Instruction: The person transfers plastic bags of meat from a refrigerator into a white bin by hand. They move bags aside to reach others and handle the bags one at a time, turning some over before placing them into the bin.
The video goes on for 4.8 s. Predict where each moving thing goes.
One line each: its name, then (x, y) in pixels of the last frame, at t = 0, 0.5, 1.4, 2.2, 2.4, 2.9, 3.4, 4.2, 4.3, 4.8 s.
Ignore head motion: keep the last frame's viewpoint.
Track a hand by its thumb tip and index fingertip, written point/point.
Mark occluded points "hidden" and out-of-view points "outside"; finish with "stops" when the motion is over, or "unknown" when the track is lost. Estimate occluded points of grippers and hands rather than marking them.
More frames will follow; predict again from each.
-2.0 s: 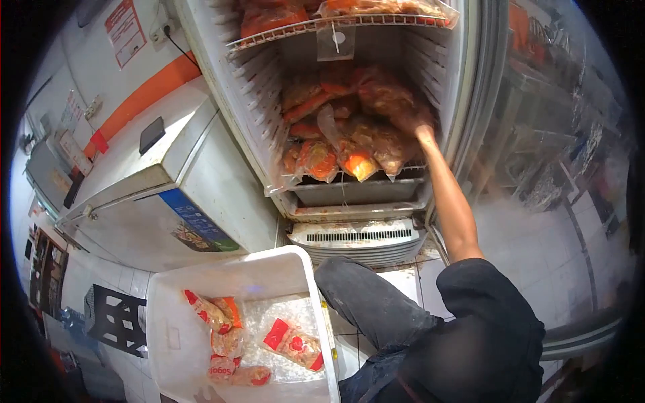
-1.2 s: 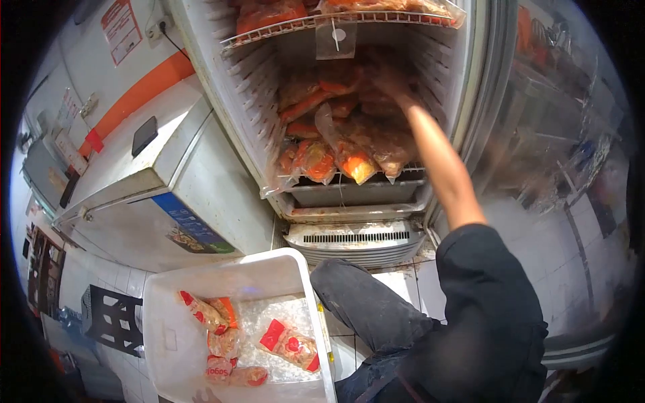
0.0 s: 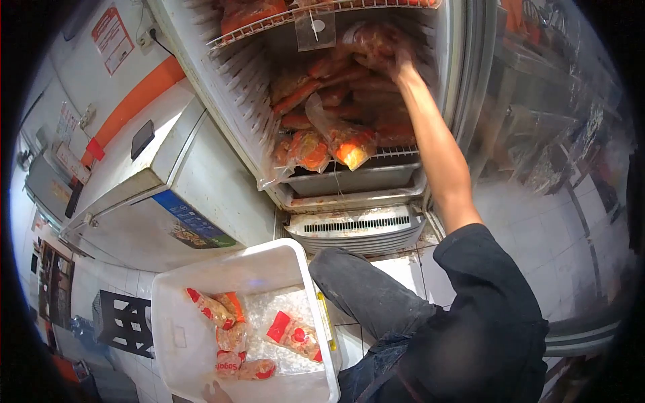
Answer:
clear chicken bag with white label: (371, 45) (385, 65) (366, 92) (351, 114) (352, 115) (360, 129) (355, 136) (341, 133) (342, 133) (251, 167)
left hand: (216, 381)/(210, 385) (215, 381)/(208, 385) (259, 282)/(251, 276) (340, 82)/(335, 79) (352, 86)/(342, 80) (366, 95)/(356, 87) (337, 90)/(340, 91) (324, 85)/(322, 84) (325, 82)/(327, 83) (201, 142)/(210, 147)
right hand: (393, 34)/(383, 30) (419, 75)/(403, 65) (403, 99)/(386, 85) (395, 135)/(367, 132) (395, 136)/(361, 136) (393, 146)/(356, 144) (396, 151)/(357, 148) (356, 158)/(359, 135) (355, 156)/(358, 135) (371, 128)/(375, 115)

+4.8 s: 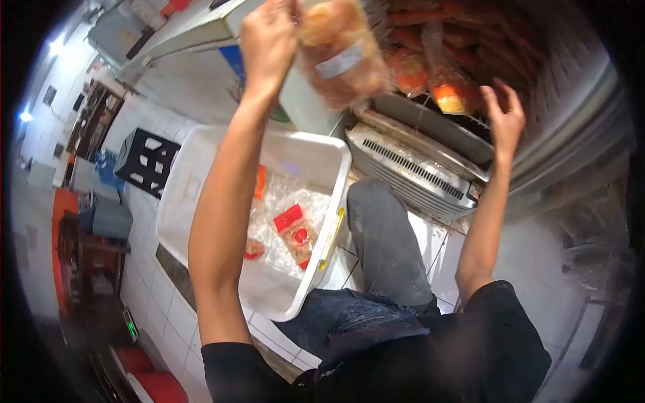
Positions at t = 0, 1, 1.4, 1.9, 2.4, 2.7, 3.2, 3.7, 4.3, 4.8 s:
clear chicken bag with white label: (339, 52) hidden hidden hidden (329, 208) stops
clear bag of yellowish chicken: (448, 86) (453, 82) (477, 76) (451, 11) outside outside outside outside hidden hidden
orange-printed meat bag: (407, 71) (407, 71) (407, 71) (407, 71) (407, 71) (402, 67) (408, 61) (412, 68) (438, 25) (521, 36)
left hand: (289, 4)/(299, 14) (320, 212)/(321, 215) (216, 229)/(218, 224) (188, 238)/(173, 241) (182, 242)/(172, 247) (181, 244)/(175, 246) (183, 246)/(177, 246) (183, 245)/(177, 245) (186, 246)/(182, 246) (187, 245)/(184, 245)
right hand: (485, 88)/(495, 80) (429, 97)/(448, 96) (495, 84)/(484, 77) (494, 30)/(472, 14) outside (401, 83)/(408, 51) (417, 67)/(423, 51) (411, 53)/(421, 49) (461, 14)/(448, 15) (496, 42)/(504, 36)

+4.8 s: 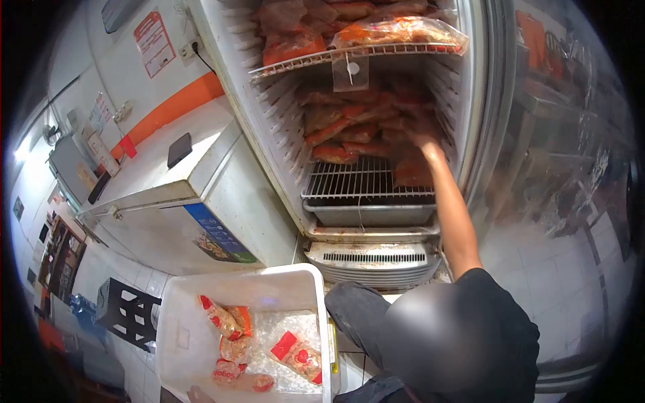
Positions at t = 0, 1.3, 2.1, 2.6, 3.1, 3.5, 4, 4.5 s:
right hand: (392, 123)/(396, 112) (433, 160)/(430, 155) unknown

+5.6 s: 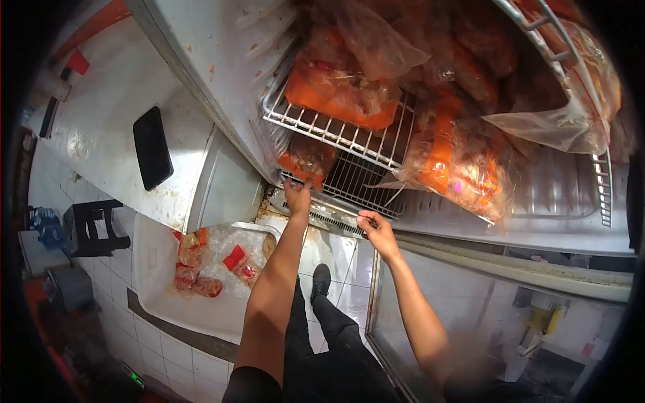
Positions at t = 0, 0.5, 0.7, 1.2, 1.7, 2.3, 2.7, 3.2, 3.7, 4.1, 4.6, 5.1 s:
orange-printed chicken bag: hidden hidden hidden hidden hidden (357, 260) (346, 178) stops
orange-printed chicken bag: hidden hidden hidden hidden hidden hidden hidden hidden hidden hidden (390, 234) (382, 191)
left hand: (311, 176)/(290, 178) (302, 261)/(298, 254) (250, 324)/(245, 318) (151, 259)/(156, 257) (113, 191)/(125, 208) (115, 187)/(128, 202) (121, 184)/(125, 195) (114, 189)/(126, 201) (110, 188)/(123, 202) (128, 188)/(129, 191) (109, 184)/(119, 198) (111, 186)/(124, 199)
right hand: (359, 219)/(360, 215) (381, 241)/(382, 231) unknown

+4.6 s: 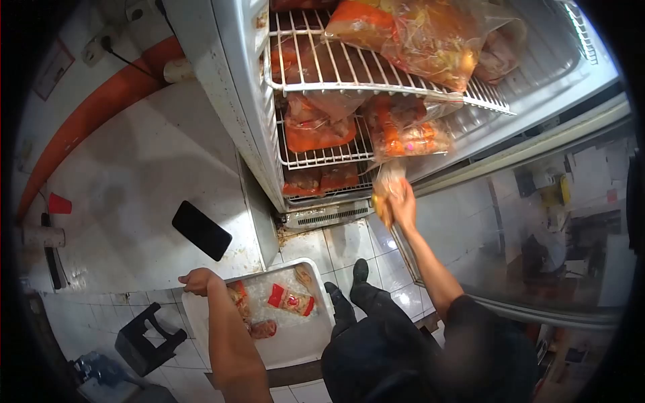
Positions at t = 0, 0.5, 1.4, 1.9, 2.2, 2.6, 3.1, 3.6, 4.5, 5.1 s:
orange-printed chicken bag: (388, 194) (369, 172) (369, 172) (369, 172) (369, 172) hidden hidden hidden hidden hidden
orange-printed chicken bag: (435, 42) (435, 42) (418, 38) (518, 125) (437, 230) (403, 175) (369, 174) hidden hidden hidden
clear bag of yellow chicken pieces: outside outside outside outside outside outside outside outside (419, 29) (360, 221)
left hand: (179, 277)/(190, 284) (178, 279)/(191, 283) (177, 280)/(191, 287) (179, 278)/(190, 286) (181, 277)/(184, 281) (184, 279)/(179, 278) (177, 281)/(175, 284) (184, 280)/(182, 279) (179, 278)/(187, 282) (177, 280)/(189, 284)
right hand: (390, 196)/(403, 180) (357, 237)/(358, 216) (446, 52)/(479, 37) (542, 146)/(541, 125) (448, 238)/(450, 224) (406, 183)/(413, 174) (350, 179)/(357, 163) (421, 181)/(420, 175) (461, 27)/(454, 3) (364, 226)/(364, 214)

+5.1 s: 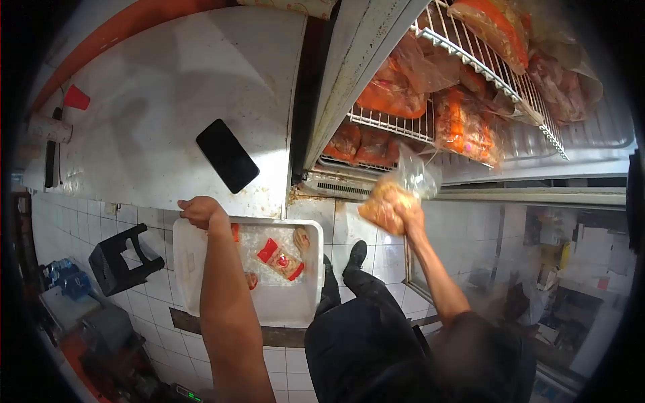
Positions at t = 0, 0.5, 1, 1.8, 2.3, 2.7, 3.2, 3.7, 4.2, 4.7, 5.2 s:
clear bag of yellow chicken pieces: (393, 201) (340, 151) (350, 146) stops
orange-printed chicken bag: (492, 30) (492, 30) (492, 30) (491, 18) (549, 192) (416, 221) (394, 158) (378, 155) (391, 155) stops
clear bag of yellow-brown meat: hidden hidden hidden hidden (528, 17) (528, 17) (528, 17) (528, 17) (528, 17) (520, 24) (559, 37)
left hand: (180, 202)/(192, 211) (188, 205)/(183, 209) (181, 201)/(185, 206) (186, 194)/(182, 200) (189, 201)/(180, 203) (184, 196)/(179, 201) (177, 204)/(171, 204) (180, 202)/(178, 204) stops
right hand: (396, 207)/(399, 196) (332, 147)/(344, 129) (432, 209)/(432, 181) (528, 5)/outside (568, 210)/(575, 185) (423, 223)/(426, 211) (404, 155)/(403, 153) (370, 162)/(381, 149) (581, 124)/(575, 112) (539, 27)/(537, 31) (559, 10)/(563, 11)

